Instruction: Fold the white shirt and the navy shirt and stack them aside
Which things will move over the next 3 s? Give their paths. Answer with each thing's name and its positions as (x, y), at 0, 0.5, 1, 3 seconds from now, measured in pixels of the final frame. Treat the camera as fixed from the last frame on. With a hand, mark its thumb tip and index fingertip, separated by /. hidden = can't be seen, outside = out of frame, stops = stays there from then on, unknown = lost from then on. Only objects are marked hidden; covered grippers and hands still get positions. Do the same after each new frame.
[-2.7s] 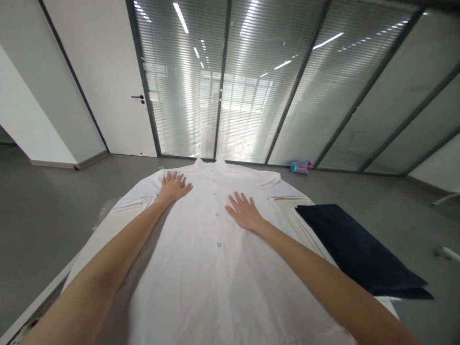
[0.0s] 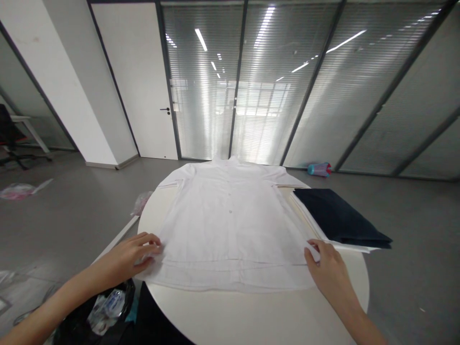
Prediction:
right hand: (307, 248)/(308, 242) (310, 251)/(307, 251) (310, 249)/(309, 250) unknown

